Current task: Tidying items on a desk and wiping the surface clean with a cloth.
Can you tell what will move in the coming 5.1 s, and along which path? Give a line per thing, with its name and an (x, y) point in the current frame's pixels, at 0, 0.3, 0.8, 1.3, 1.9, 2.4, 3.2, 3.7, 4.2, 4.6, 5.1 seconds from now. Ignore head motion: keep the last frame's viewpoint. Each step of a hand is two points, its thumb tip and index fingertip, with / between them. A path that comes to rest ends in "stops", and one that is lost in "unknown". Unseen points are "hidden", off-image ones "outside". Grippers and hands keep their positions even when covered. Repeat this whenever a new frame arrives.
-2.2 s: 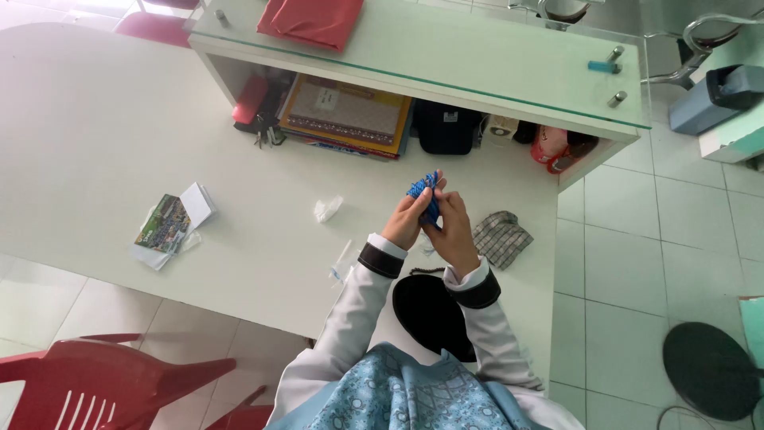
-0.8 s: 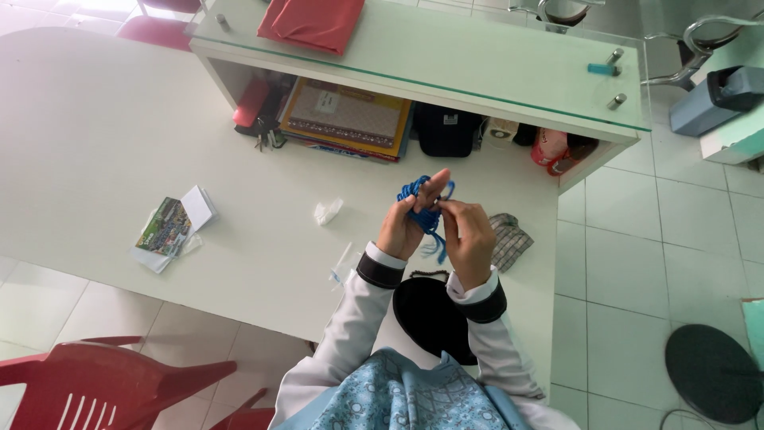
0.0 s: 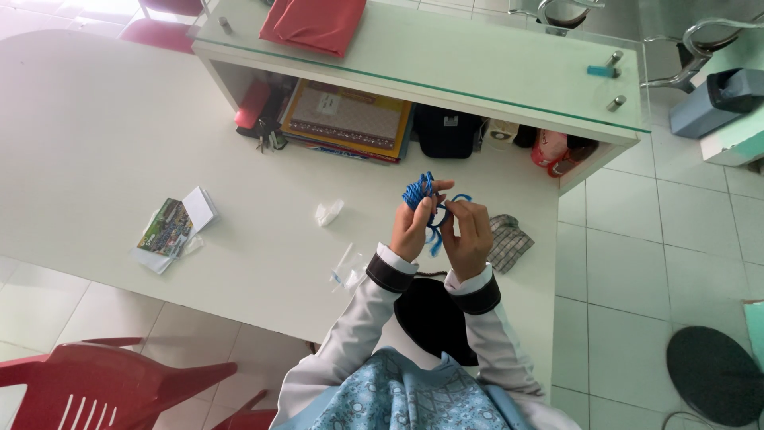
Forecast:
blue cord: (421, 197) (421, 196) (420, 196) (421, 196) (419, 190) (424, 192) (437, 241) (440, 240) (436, 229) (434, 228) (445, 210)
left hand: (426, 197)/(445, 187) (432, 200)/(443, 186) (431, 199)/(442, 183) (432, 201)/(442, 185) (427, 191)/(442, 179) (436, 200)/(445, 200) (422, 202)/(429, 251) (436, 204)/(429, 245) (410, 187)/(427, 240) (431, 190)/(448, 230) (440, 200)/(436, 191)
right hand: (450, 211)/(452, 203) (448, 207)/(447, 201) (447, 209)/(443, 203) (444, 220)/(438, 212) (436, 220)/(437, 211) (430, 220)/(434, 218) (433, 208)/(440, 203) (440, 206)/(445, 197) (446, 242)/(425, 209) (437, 217)/(439, 204) (451, 196)/(460, 187)

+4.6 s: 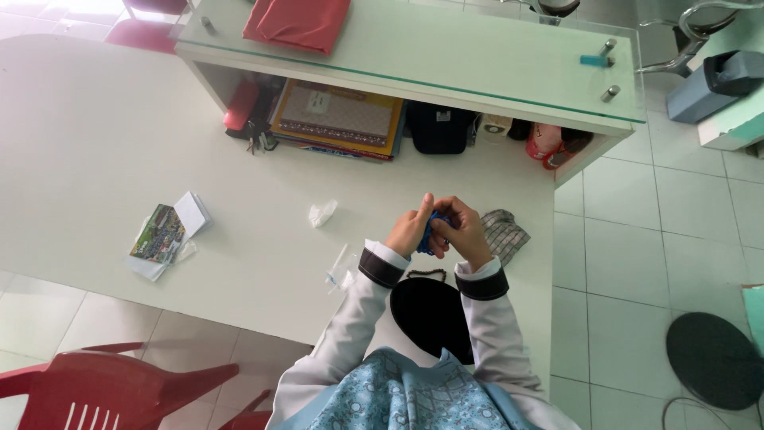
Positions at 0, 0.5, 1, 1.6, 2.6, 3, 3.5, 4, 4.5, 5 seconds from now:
blue cord: (430, 232) (440, 214) (438, 222) (437, 222) (294, 193) (227, 152) (231, 112) (238, 112) (247, 139) (282, 204)
clear plastic jar: hidden hidden hidden hidden hidden hidden hidden hidden (277, 100) (295, 186)
translucent round jar lid: hidden hidden hidden hidden hidden hidden hidden hidden (298, 107) (309, 181)
left hand: (426, 194)/(443, 232) (434, 203)/(430, 194) (434, 209)/(429, 194) (434, 215)/(432, 203) (328, 193)/(328, 197) (249, 149)/(258, 155) (250, 116)/(260, 126) (258, 119)/(268, 128) (262, 140)/(272, 150) (284, 200)/(295, 203)
right hand: (432, 220)/(434, 207) (446, 199)/(454, 189) (450, 216)/(440, 204) (446, 214)/(437, 209) (312, 191)/(312, 180) (245, 142)/(242, 129) (309, 98)/(312, 91) (294, 89)/(298, 78) (300, 113)/(314, 91) (315, 180)/(319, 167)

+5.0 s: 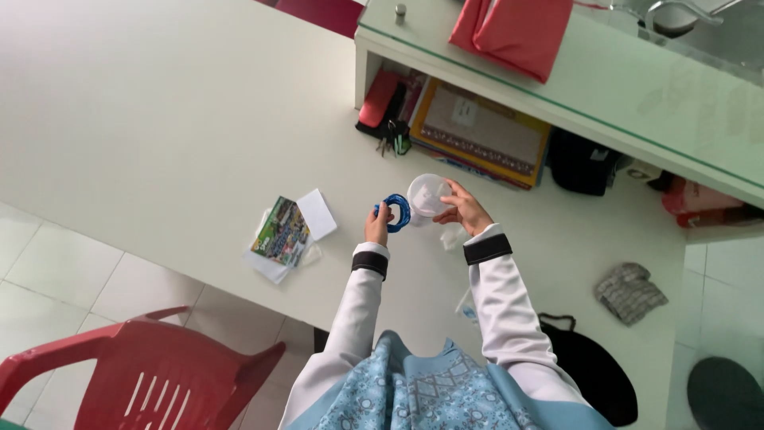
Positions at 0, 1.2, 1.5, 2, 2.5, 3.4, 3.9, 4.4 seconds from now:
blue cord: (395, 213) (375, 237) (375, 237) (375, 237) (375, 237) (375, 237) (385, 235) (394, 215)
clear plastic jar: (427, 203) (432, 233) (430, 239) (443, 233) (440, 243) (428, 245) (439, 238) (439, 238)
translucent round jar lid: (430, 193) (434, 221) (432, 229) (447, 220) (441, 230) (432, 236) (475, 219) (480, 221)
left hand: (383, 201)/(389, 203) (453, 247)/(420, 200) (443, 253)/(421, 206) (453, 250)/(434, 204) (447, 262)/(427, 216) (439, 261)/(419, 217) (380, 220)/(369, 204) (381, 207)/(380, 202)
right hand: (443, 196)/(440, 178) (424, 231)/(427, 198) (429, 250)/(416, 214) (435, 232)/(451, 197) (428, 242)/(449, 210) (436, 258)/(420, 221) (458, 234)/(477, 193) (464, 234)/(485, 198)

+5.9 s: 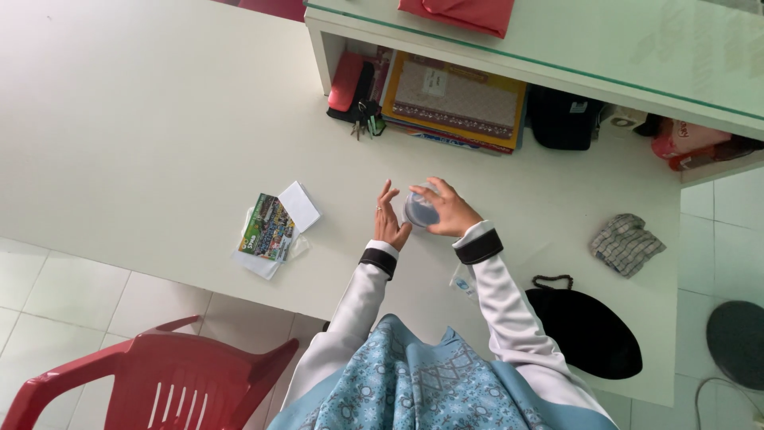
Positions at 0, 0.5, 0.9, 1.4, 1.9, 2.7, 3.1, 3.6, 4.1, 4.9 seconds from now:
clear plastic jar: (420, 211) (419, 215) (417, 213) (418, 214) (417, 215) (415, 210) (410, 203) (389, 142) hidden hidden
translucent round jar lid: (424, 205) (422, 209) (423, 206) (423, 206) (421, 207) (421, 204) (418, 198) (410, 141) hidden hidden
left hand: (405, 219)/(395, 189) (431, 234)/(410, 190) (433, 233)/(413, 191) (434, 233)/(412, 191) (433, 233)/(412, 192) (428, 229)/(412, 185) (426, 225)/(408, 181) (410, 177)/(378, 134) (387, 102)/(363, 68) (407, 139)/(392, 107)
right hand: (429, 228)/(411, 186) (428, 229)/(412, 188) (413, 226)/(429, 185) (410, 214)/(441, 189) (406, 215)/(438, 185) (430, 227)/(405, 189) (408, 215)/(424, 173) (401, 161)/(420, 115) (396, 54)/(408, 46) (412, 124)/(413, 97)

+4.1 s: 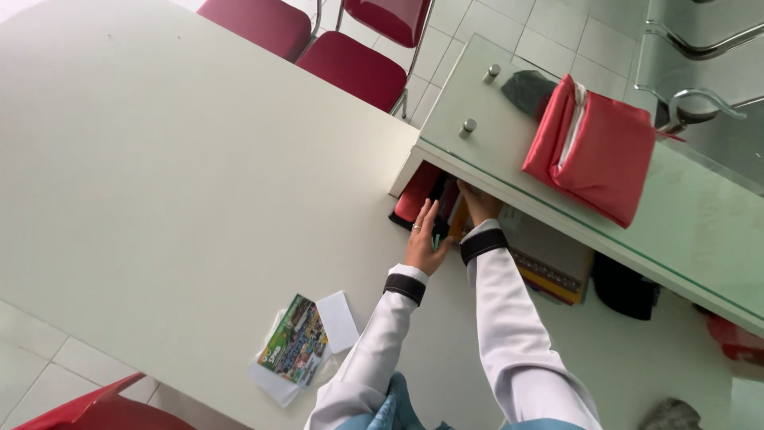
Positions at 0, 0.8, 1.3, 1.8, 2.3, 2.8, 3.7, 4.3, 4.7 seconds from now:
black oval cap: outside outside outside outside outside outside (710, 375) (691, 335) (751, 391)
left hand: (449, 237)/(434, 201) (463, 280)/(457, 247) (542, 423)/(557, 390) outside/(538, 417) outside/(539, 406) (537, 403)/(515, 377) (575, 359)/(551, 334) (579, 361)/(554, 341) (583, 358)/(566, 340)
right hand: (460, 179)/(470, 171) (464, 256)/(472, 231) (547, 396)/(562, 377) outside outside outside/(611, 410) (738, 392)/(717, 375) (677, 359)/(706, 345) (715, 387)/(731, 387)

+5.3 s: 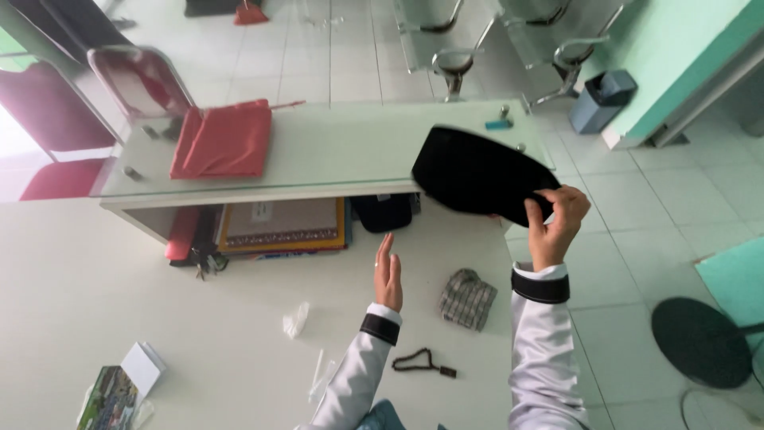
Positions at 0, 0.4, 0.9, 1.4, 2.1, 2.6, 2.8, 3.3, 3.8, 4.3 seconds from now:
black oval cap: (482, 174) (514, 115) (506, 114) (513, 143) (513, 143) (513, 143) (513, 143) (513, 143) (513, 143) hidden
dark prayer beads: (421, 363) (421, 363) (421, 363) (421, 363) (419, 373) (403, 364) (385, 340) (332, 333) (240, 317) (216, 300)
left hand: (394, 256)/(390, 235) (392, 253)/(390, 236) (381, 262)/(379, 245) (360, 313)/(358, 301) (378, 338)/(374, 326) (378, 333)/(375, 321) (380, 335)/(371, 322) (338, 330)/(341, 334) (269, 319)/(273, 313) (245, 313)/(240, 298)
right hand: (528, 199)/(541, 195) (501, 156)/(504, 133) (517, 168)/(515, 137) (428, 289)/(422, 277) (423, 354)/(424, 344) (405, 363)/(409, 353) (385, 344)/(393, 341) (345, 309)/(344, 306) (263, 298)/(258, 291) (234, 298)/(228, 302)

